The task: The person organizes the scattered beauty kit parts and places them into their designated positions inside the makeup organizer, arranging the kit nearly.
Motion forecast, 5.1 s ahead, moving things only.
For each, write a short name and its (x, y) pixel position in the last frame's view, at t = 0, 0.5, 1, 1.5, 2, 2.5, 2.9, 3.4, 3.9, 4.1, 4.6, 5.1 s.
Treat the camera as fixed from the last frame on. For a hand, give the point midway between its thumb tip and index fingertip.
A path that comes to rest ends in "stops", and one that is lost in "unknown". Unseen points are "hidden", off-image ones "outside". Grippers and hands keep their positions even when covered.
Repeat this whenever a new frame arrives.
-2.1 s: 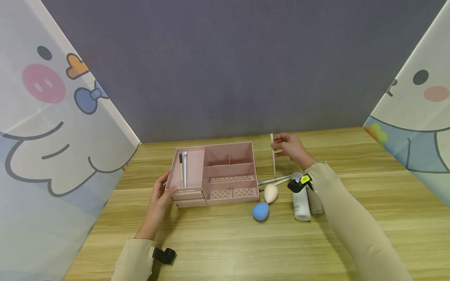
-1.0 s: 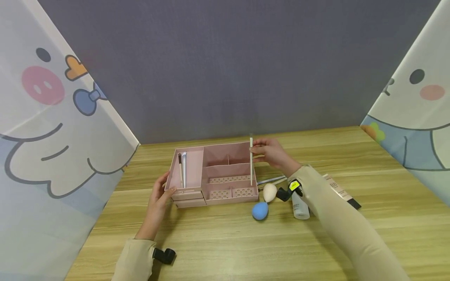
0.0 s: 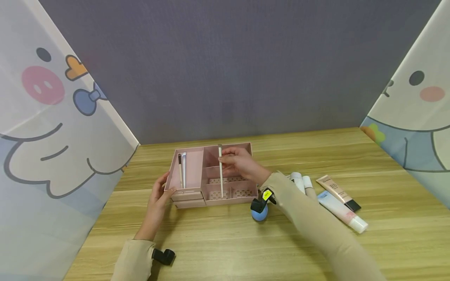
white makeup brush with gray tip: (221, 170) (208, 171) (199, 168) (195, 161) (193, 163) (186, 170) stops
right hand: (218, 159) (207, 159) (197, 158) (194, 152) (190, 155) (191, 155) (196, 155) (227, 148) (249, 156) (255, 159) (265, 166) (269, 171)

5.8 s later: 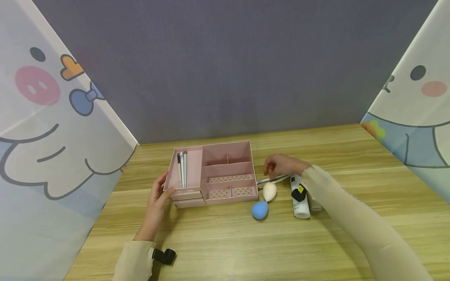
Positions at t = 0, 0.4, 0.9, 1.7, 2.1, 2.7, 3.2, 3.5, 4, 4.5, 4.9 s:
white makeup brush with blue ferrule: (274, 178) (273, 177) (272, 175) (275, 163) (275, 157) (275, 156) (271, 158) (268, 158) (258, 160) (246, 163) (237, 167)
right hand: (270, 178) (270, 180) (271, 178) (271, 161) (273, 154) (276, 150) (273, 152) (269, 152) (258, 154) (246, 156) (236, 161)

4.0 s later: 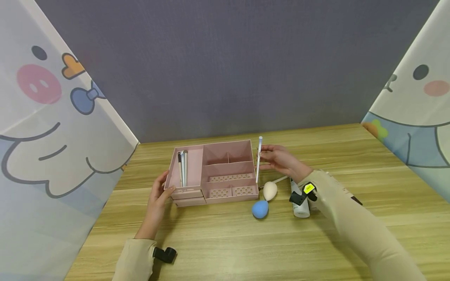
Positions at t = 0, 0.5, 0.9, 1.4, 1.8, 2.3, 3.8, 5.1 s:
white makeup brush with blue ferrule: (259, 159) (247, 162) (238, 166) (223, 171) (213, 173) (203, 164) (189, 168) (189, 168)
right hand: (259, 153) (247, 155) (237, 160) (221, 165) (211, 166) (200, 157) (193, 159) (245, 165)

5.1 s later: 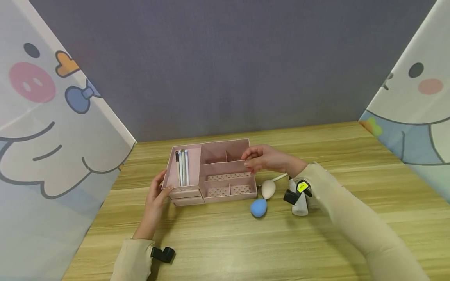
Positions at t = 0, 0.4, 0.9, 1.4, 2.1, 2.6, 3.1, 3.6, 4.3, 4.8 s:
cream makeup brush with brown bristles: (277, 179) (277, 179) (277, 179) (277, 179) (276, 179) (275, 178) (274, 168) (276, 156) (273, 149) (268, 153)
right hand: (244, 165) (259, 166) (267, 170) (274, 180) (279, 182) (279, 180) (276, 172) (275, 157) (273, 149) (268, 151)

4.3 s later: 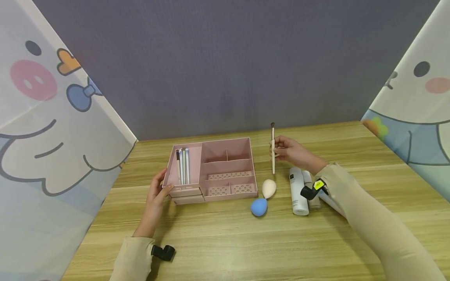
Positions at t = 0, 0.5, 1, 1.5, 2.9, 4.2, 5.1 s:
cream makeup brush with brown bristles: (273, 148) (269, 152) (263, 155) (254, 160) (226, 171) (201, 156) (196, 160)
right hand: (274, 149) (269, 150) (262, 154) (254, 160) (224, 170) (197, 154) (192, 161)

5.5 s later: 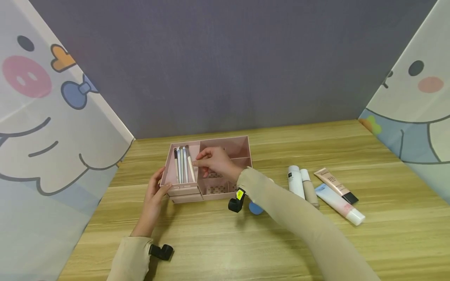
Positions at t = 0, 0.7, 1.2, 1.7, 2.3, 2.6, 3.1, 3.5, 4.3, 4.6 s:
right hand: (191, 164) (202, 169) (217, 180) (231, 190) (249, 198) (253, 203) (254, 210) stops

